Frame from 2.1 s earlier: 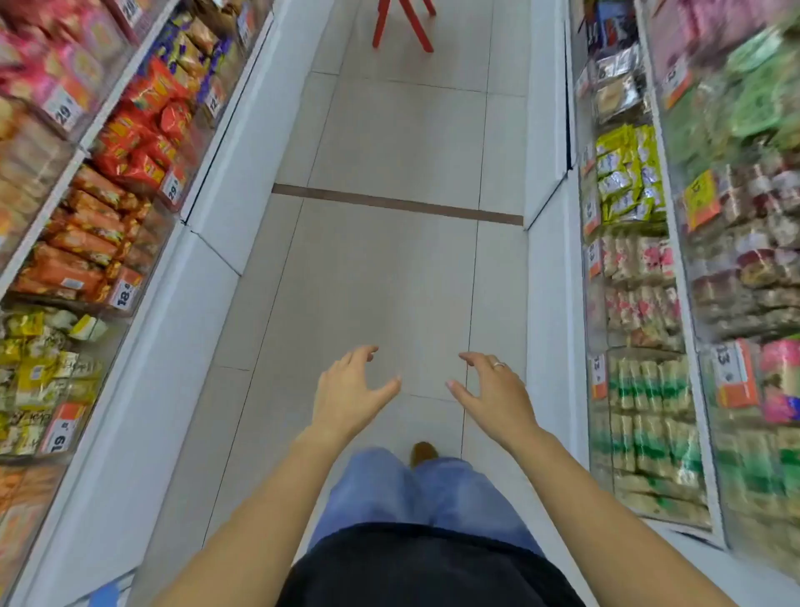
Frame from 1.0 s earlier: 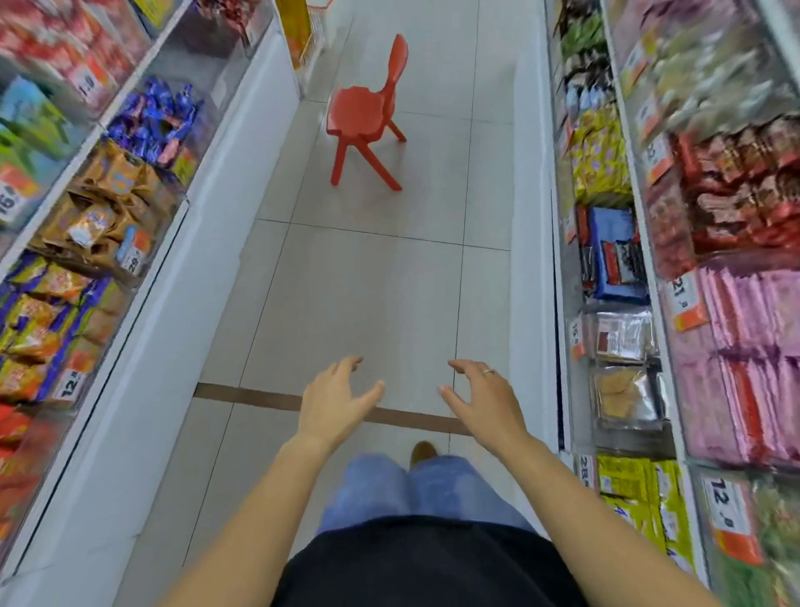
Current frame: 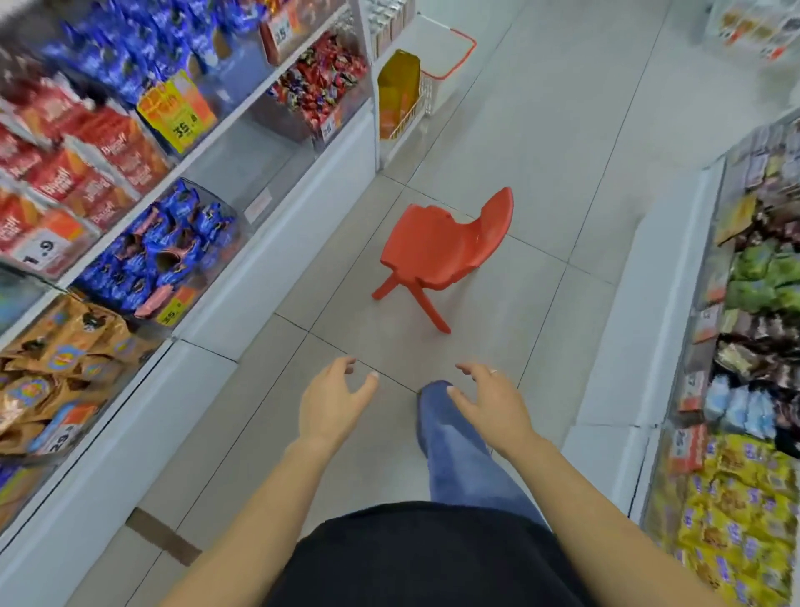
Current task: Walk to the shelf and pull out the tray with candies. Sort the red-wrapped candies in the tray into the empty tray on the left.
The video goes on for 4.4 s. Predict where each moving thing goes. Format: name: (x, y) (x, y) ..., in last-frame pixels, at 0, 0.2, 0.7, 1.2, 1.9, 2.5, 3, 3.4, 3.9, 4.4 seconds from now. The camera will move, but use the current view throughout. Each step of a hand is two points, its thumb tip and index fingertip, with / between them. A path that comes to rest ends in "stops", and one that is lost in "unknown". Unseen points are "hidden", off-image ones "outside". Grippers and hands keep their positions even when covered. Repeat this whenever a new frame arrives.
clear tray of red and blue candies: (319, 90) (319, 90) (319, 90) (319, 90) (319, 90) (319, 90) (322, 89) (322, 87) (343, 92) (344, 95)
left hand: (375, 371)/(356, 356) (358, 284)/(338, 279) (259, 176)/(248, 185) (268, 102)/(265, 109) (316, 117)/(316, 117) (331, 128)/(325, 122) (322, 151)/(321, 135) (317, 128)/(319, 120) (345, 129)/(345, 124) (356, 164)/(355, 146)
right hand: (451, 384)/(458, 361) (438, 293)/(443, 277) (341, 146)/(348, 140) (323, 74)/(327, 78) (367, 74)/(364, 70) (365, 88)/(365, 76) (363, 89)/(363, 81) (363, 86)/(363, 78) (385, 96)/(386, 86) (387, 96)/(390, 95)

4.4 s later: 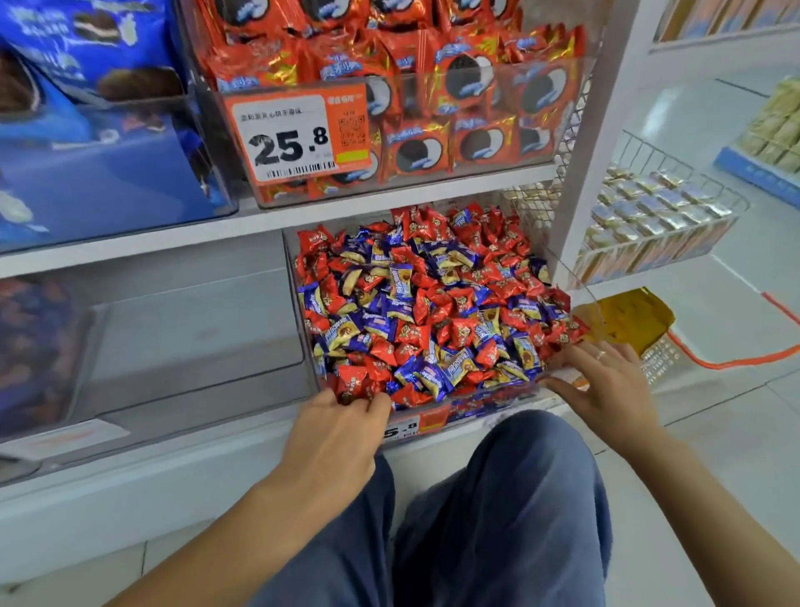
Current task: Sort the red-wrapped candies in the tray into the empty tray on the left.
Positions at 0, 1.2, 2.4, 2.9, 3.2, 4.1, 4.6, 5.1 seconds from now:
clear tray of red and blue candies: (438, 315) (420, 305) stops
handful of red-wrapped candies: hidden hidden hidden hidden (401, 296) (332, 277) (212, 360) (212, 360)
handful of red-wrapped candies: hidden hidden hidden (442, 289) (423, 287) (434, 265) (262, 327) (262, 327)
left hand: (345, 487)/(364, 449) (328, 337)/(332, 315) (389, 312)/(402, 293) (390, 315)/(404, 309) (399, 304)/(398, 256) (347, 291)/(346, 280) (184, 356)/(180, 306) (336, 389)/(327, 350)
right hand: (541, 375)/(554, 369) (464, 331)/(468, 299) (446, 274)/(444, 274) (442, 278)/(433, 273) (402, 302)/(410, 255) (400, 267)/(396, 268) (225, 302)/(216, 291) (420, 341)/(411, 336)

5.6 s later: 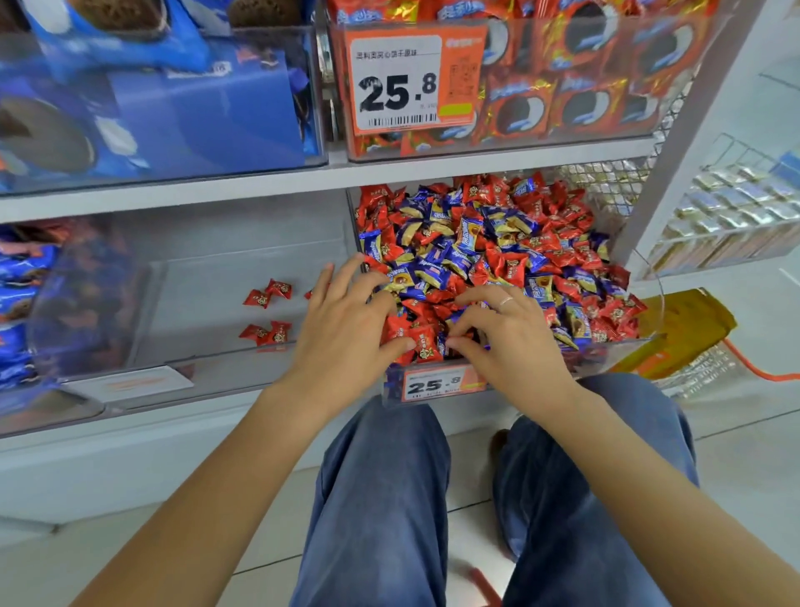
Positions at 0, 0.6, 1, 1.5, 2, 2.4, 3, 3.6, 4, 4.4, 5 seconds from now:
handful of red-wrapped candies: hidden (416, 306) (430, 302) (446, 298) (460, 295) (460, 277) (467, 298) (452, 283) (332, 255) (238, 302) hidden
handful of red-wrapped candies: hidden (470, 295) (494, 284) (510, 269) (506, 284) (591, 252) (562, 320) (563, 282) (435, 254) (310, 304) hidden
left hand: (414, 340)/(391, 310) (398, 295)/(412, 281) (429, 293)/(430, 283) (439, 251)/(437, 249) (469, 298)/(462, 270) (460, 258)/(466, 257) (463, 303)/(481, 275) (465, 282)/(467, 273) (354, 250)/(362, 243) (243, 262)/(248, 240) (380, 313)/(388, 292)
right hand: (449, 344)/(455, 338) (483, 296)/(462, 280) (487, 288)/(487, 270) (501, 260)/(509, 276) (493, 284)/(489, 270) (587, 239)/(569, 238) (539, 326)/(543, 314) (534, 280)/(548, 279) (409, 250)/(420, 249) (271, 242)/(284, 247) (476, 302)/(468, 300)

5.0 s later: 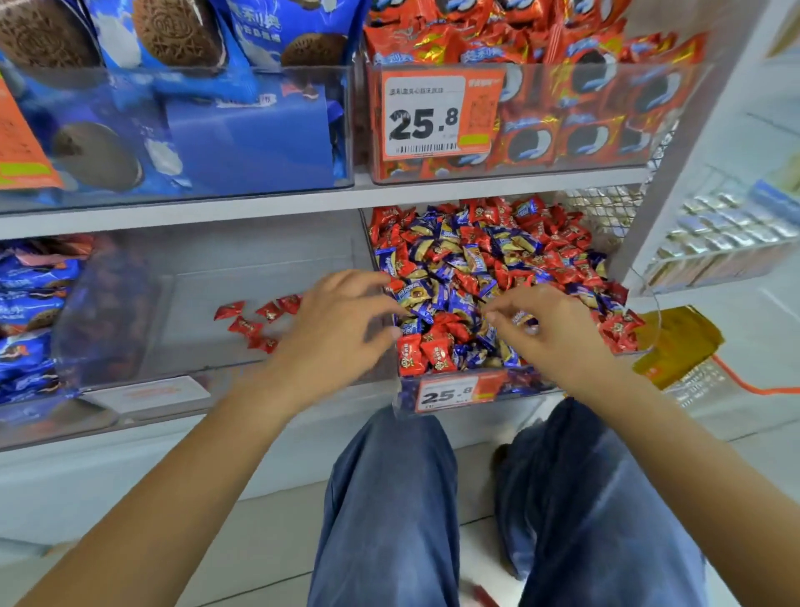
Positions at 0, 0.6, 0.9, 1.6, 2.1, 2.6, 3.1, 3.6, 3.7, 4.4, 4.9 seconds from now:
handful of red-wrapped candies: hidden (403, 302) (441, 324) (452, 326) (452, 298) (398, 280) (286, 329) hidden hidden hidden hidden
handful of red-wrapped candies: hidden (502, 303) (459, 326) (487, 305) (496, 289) (456, 282) (319, 312) hidden hidden hidden hidden
left hand: (399, 324)/(406, 305) (423, 300)/(420, 290) (438, 310)/(434, 302) (456, 324)/(444, 325) (442, 294)/(431, 308) (384, 279)/(384, 297) (278, 292)/(279, 288) (332, 303)/(328, 292) (366, 310)/(363, 293) (429, 489)/(444, 485) (383, 542)/(391, 548)
right hand: (490, 315)/(481, 313) (493, 304)/(495, 298) (451, 327)/(452, 318) (488, 297)/(482, 290) (508, 282)/(498, 286) (474, 266)/(454, 262) (310, 264)/(299, 250) (495, 281)/(473, 278) (525, 319)/(502, 316) (465, 493)/(460, 503) (470, 606)/(457, 598)

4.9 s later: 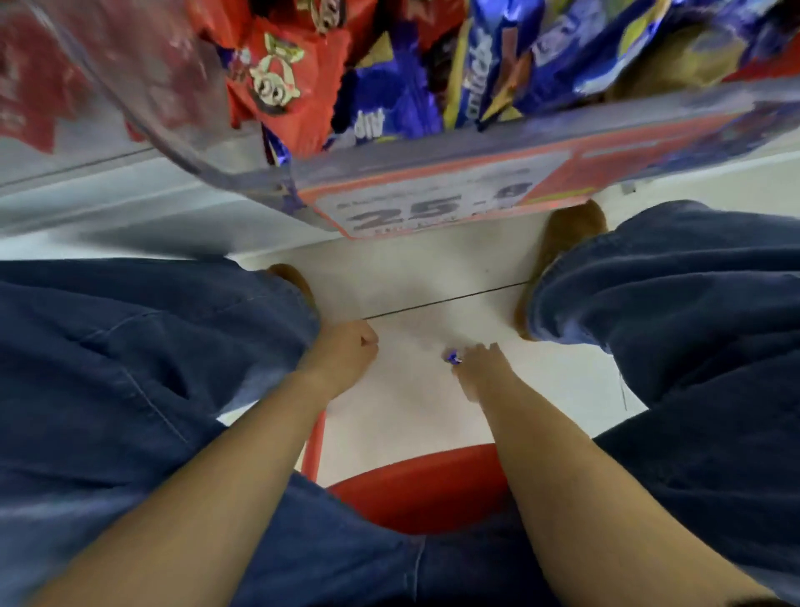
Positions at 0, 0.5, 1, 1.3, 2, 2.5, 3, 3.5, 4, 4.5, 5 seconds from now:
blue and gold wrapped candy: (452, 358) (458, 345) (418, 300) (542, 431) hidden hidden hidden hidden hidden hidden hidden
left hand: (366, 338)/(377, 344) (356, 355)/(367, 351) (412, 305)/(425, 275) (495, 365)/(511, 327) unknown
right hand: (471, 375)/(458, 361) (467, 365)/(460, 348) (414, 314)/(411, 281) (484, 475)/(478, 370) unknown

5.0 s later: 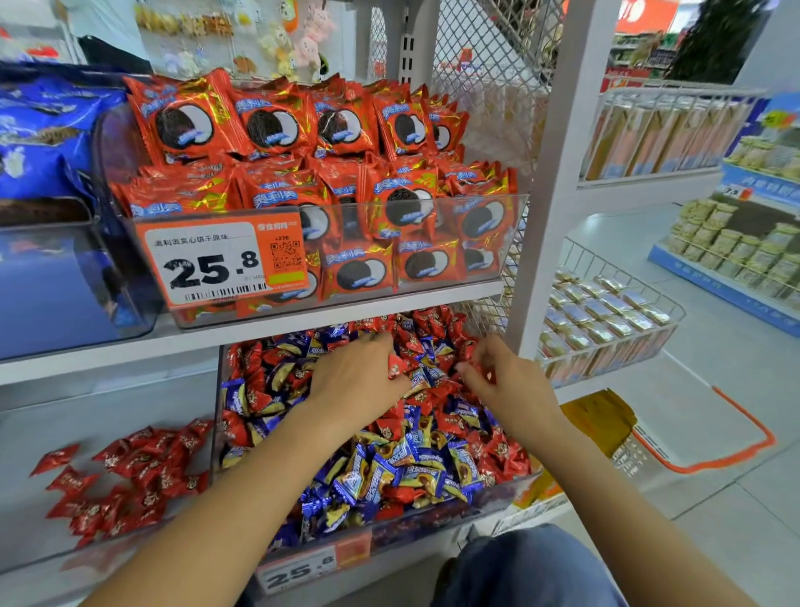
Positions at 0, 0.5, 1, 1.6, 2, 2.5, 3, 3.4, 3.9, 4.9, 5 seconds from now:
handful of red-wrapped candies: (398, 365) (391, 410) (376, 385) (47, 461) (83, 489) (83, 489) hidden hidden hidden hidden hidden
handful of red-wrapped candies: (475, 363) (445, 396) (445, 364) (138, 428) (143, 455) (143, 455) hidden hidden hidden hidden hidden
handful of red-wrapped candies: hidden hidden hidden hidden hidden hidden (370, 421) (357, 404) (433, 423) (492, 450) (490, 460)
handful of red-wrapped candies: hidden hidden hidden hidden hidden hidden hidden (404, 472) (522, 435) (521, 455) (516, 462)
left hand: (409, 365)/(391, 352) (395, 409)/(421, 371) (381, 375)/(390, 371) (40, 458)/(44, 455) (5, 444)/(34, 419) (280, 425)/(301, 414) (349, 411)/(388, 383) (361, 410)/(364, 389) (445, 416)/(403, 443) (493, 441)/(483, 431) (494, 463)/(484, 444)
right hand: (461, 360)/(474, 362) (433, 406)/(425, 375) (438, 367)/(434, 353) (88, 441)/(96, 423) (180, 411)/(169, 407) (441, 420)/(427, 423) (428, 482)/(415, 471) (404, 475)/(405, 468) (519, 422)/(516, 428) (522, 440)/(498, 432) (515, 454)/(489, 443)

